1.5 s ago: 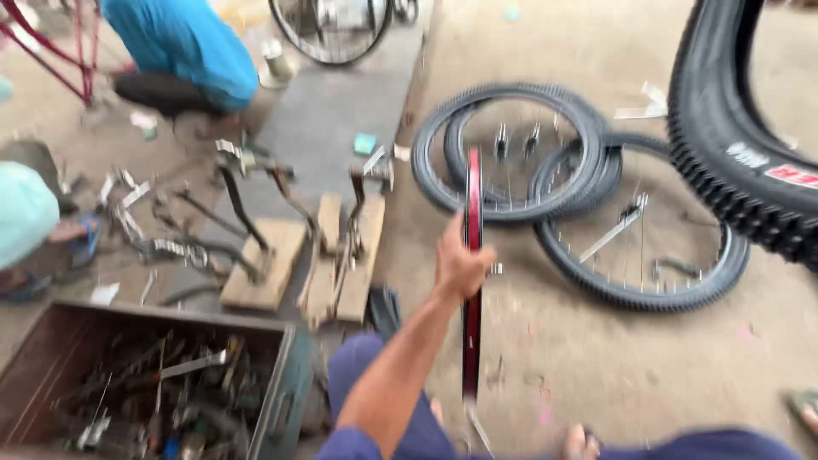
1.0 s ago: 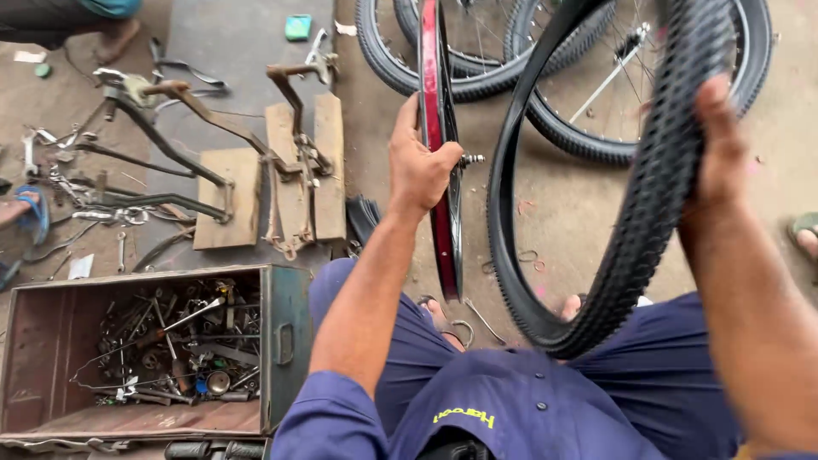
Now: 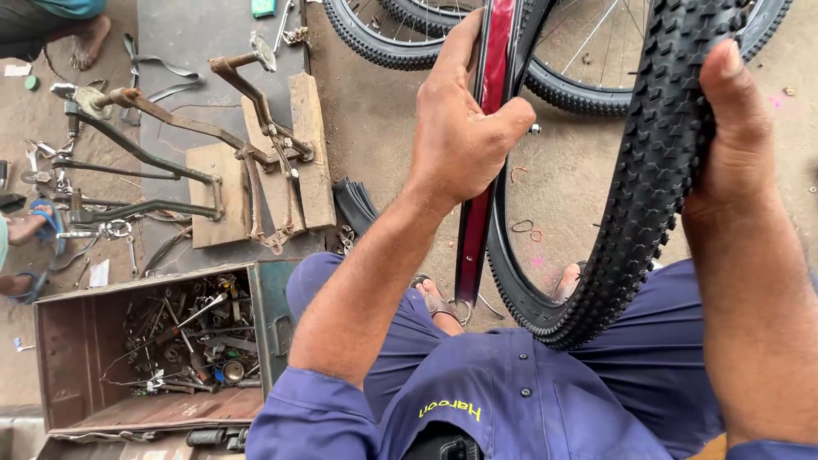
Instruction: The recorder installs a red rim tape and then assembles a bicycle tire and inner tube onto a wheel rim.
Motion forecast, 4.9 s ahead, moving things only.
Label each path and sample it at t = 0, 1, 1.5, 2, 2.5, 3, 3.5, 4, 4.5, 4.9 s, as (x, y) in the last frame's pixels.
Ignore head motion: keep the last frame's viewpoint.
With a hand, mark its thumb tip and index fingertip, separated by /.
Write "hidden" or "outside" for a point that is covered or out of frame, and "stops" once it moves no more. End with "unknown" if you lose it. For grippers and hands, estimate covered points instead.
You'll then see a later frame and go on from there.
spoked bicycle wheel rim with red tape: (492, 128) (514, 130) (547, 122) (535, 106) (482, 108) (475, 148) (542, 160) (643, 148) (622, 160) (593, 164)
black knobby bicycle tire: (607, 147) (604, 163) (610, 148) (614, 137) (528, 98) (522, 144) (600, 161) (678, 157) (674, 151) (650, 156)
left hand: (515, 105)/(498, 9) (560, 65)/(527, 34) (691, 48)/(685, 78) (662, 30)/(668, 9) (517, 253)/(447, 117) (472, 331)/(443, 196) (487, 353)/(478, 220) (491, 294)/(477, 179) (527, 260)/(509, 152) (531, 259)/(514, 170)
right hand: (725, 66)/(667, 49) (716, 89)/(670, 55) unknown

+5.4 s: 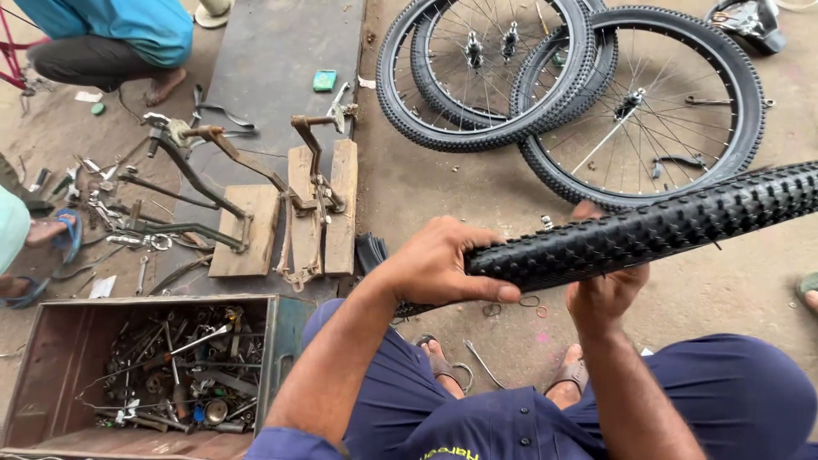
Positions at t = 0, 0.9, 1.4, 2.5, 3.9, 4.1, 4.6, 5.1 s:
spoked bicycle wheel rim with red tape: (588, 249) (593, 229) (573, 240) (585, 227) (538, 245) (531, 233) (548, 257) (543, 253)
black knobby bicycle tire: (620, 239) (600, 205) (607, 219) (577, 202) (537, 201) (528, 201) (548, 218) (538, 207)
bent metal tire lever: (483, 364) (483, 364) (483, 364) (483, 364) (465, 246) (467, 240) (451, 264) (437, 286)
left hand: (511, 299)/(501, 263) (502, 281)/(496, 226) (516, 280)/(502, 221) (582, 218)/(568, 157) (454, 214)/(449, 163) (452, 220)/(446, 170) (476, 237)/(482, 182) (448, 249)/(421, 191)
right hand: (591, 261)/(606, 234) (598, 209)/(580, 195) (611, 229)/(606, 221) (492, 256)/(510, 225) (473, 252)/(457, 236) (475, 248)/(464, 247) (382, 246)/(360, 251) (445, 298)/(437, 282)

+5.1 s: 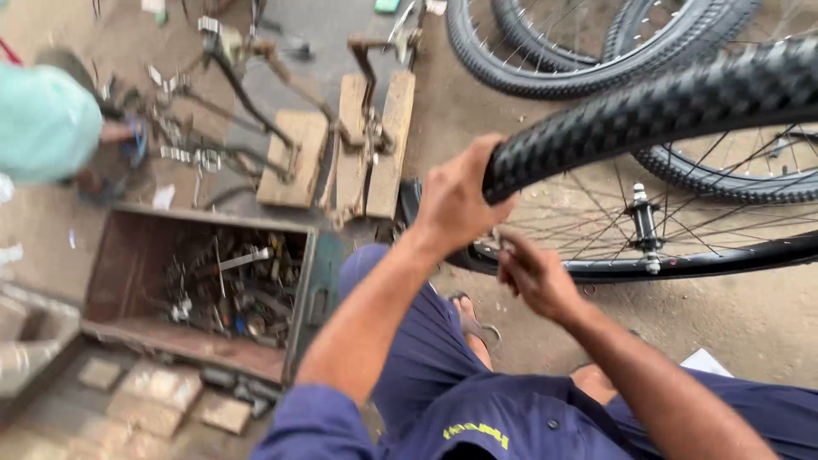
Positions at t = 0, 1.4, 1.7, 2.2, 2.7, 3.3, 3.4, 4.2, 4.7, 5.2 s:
spoked bicycle wheel rim with red tape: (645, 224) (658, 222) (660, 215) (680, 242) (681, 233) (687, 214) (688, 212) (723, 267) (721, 229) (699, 192)
black knobby bicycle tire: (652, 166) (660, 173) (656, 167) (663, 202) (667, 197) (675, 166) (675, 165) (715, 238) (713, 193) (679, 149)
bent metal tire lever: (501, 243) (528, 236) (524, 224) hidden hidden (535, 227) (532, 230) hidden hidden hidden
left hand: (523, 205)/(504, 134) (536, 203)/(523, 141) (528, 198)/(519, 145) (567, 224)/(571, 164) (572, 217)/(574, 158) (534, 203)/(526, 146) (538, 202)/(532, 143) (601, 237)/(638, 186) (591, 199)/(589, 141) (556, 188)/(557, 129)
right hand: (505, 255)/(498, 238) (523, 251)/(513, 245) (523, 233)/(528, 229) (469, 227)/(464, 237) (524, 263)/(533, 266) (551, 243)/(542, 234) (538, 242)/(533, 235) (473, 244)/(470, 244) (528, 231)/(526, 216) (499, 237)/(511, 234)

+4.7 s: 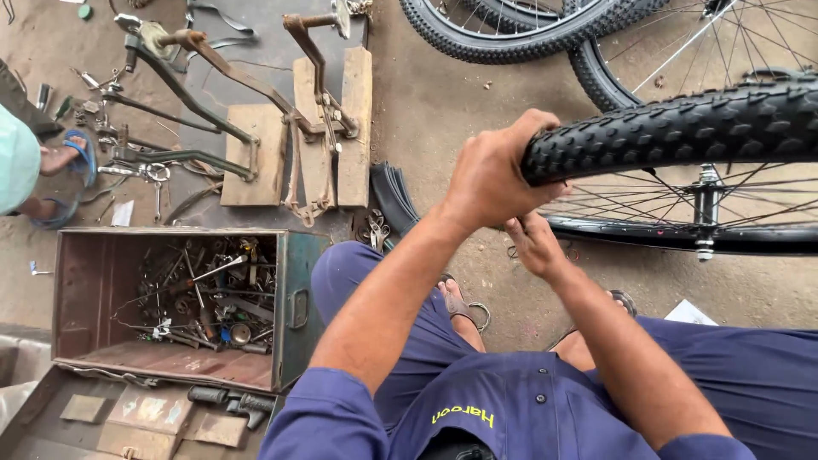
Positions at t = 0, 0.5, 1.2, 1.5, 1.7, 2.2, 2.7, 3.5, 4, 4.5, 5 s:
spoked bicycle wheel rim with red tape: (707, 204) (681, 165) (531, 151) (528, 164) (531, 167) (544, 152) stops
black knobby bicycle tire: (697, 166) (657, 120) (530, 146) (543, 156) (535, 163) (559, 150) stops
black rubber inner tube: (394, 199) (394, 199) (394, 199) (394, 199) (375, 191) (379, 176) (592, 247) (710, 213) (725, 202) (569, 187) (544, 202)
small black rubber band: hidden hidden hidden hidden hidden hidden hidden (596, 266) (544, 310) (500, 347) (500, 347)
left hand: (567, 187)/(560, 125) (529, 177)/(525, 110) (434, 190)/(381, 165) (412, 184)/(390, 167) (381, 174)/(367, 180) (411, 195)/(387, 200) (543, 202)/(530, 167) (602, 268)/(603, 257) (516, 327)/(516, 309) (526, 198)/(510, 183) (539, 193)/(544, 201)
right hand: (506, 217)/(504, 201) (478, 226)/(490, 220) (502, 319)/(512, 306) (516, 293)/(528, 278) (528, 281)/(538, 268) (510, 265)/(518, 249) (564, 244)/(568, 201) (663, 206)/(618, 202) (678, 192)/(683, 185) (591, 217)/(590, 224) (546, 248)/(546, 233)

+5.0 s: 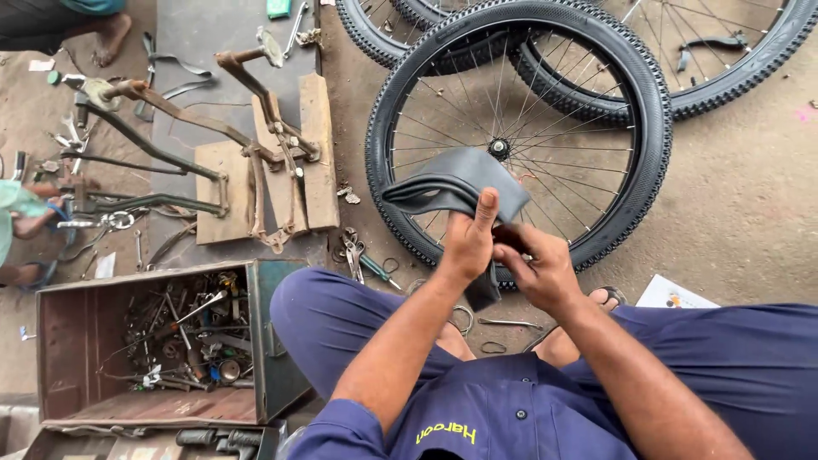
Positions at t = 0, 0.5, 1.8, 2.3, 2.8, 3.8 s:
black rubber inner tube: (463, 204) (503, 209) (488, 192) (505, 170) (480, 164) (399, 164)
left hand: (484, 192)/(497, 197) (498, 248)/(493, 237) (498, 238)/(491, 221) (500, 236)/(491, 217) (491, 232)/(485, 215) (495, 214)/(494, 194)
right hand: (500, 244)/(499, 229) (507, 244)/(505, 245) (506, 252)/(505, 260) (505, 252)/(504, 258) (502, 253)/(501, 253) (608, 196)/(626, 177)

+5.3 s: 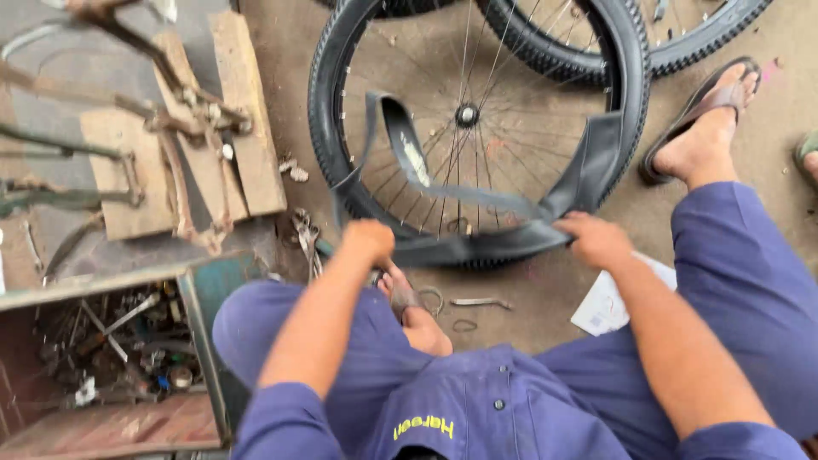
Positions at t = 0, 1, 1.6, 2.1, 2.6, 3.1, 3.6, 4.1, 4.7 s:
black rubber inner tube: (486, 211) (484, 211) (468, 186) (471, 171) (452, 157) (453, 108) (483, 120) (461, 136) (462, 161)
right hand: (581, 241)/(557, 220) (576, 214)/(565, 189) (557, 185)/(552, 160) (560, 201)/(559, 189) (550, 211)/(548, 183) (526, 242)/(523, 225) (592, 172)/(575, 136) (571, 195)/(564, 177) (600, 177)/(583, 153)

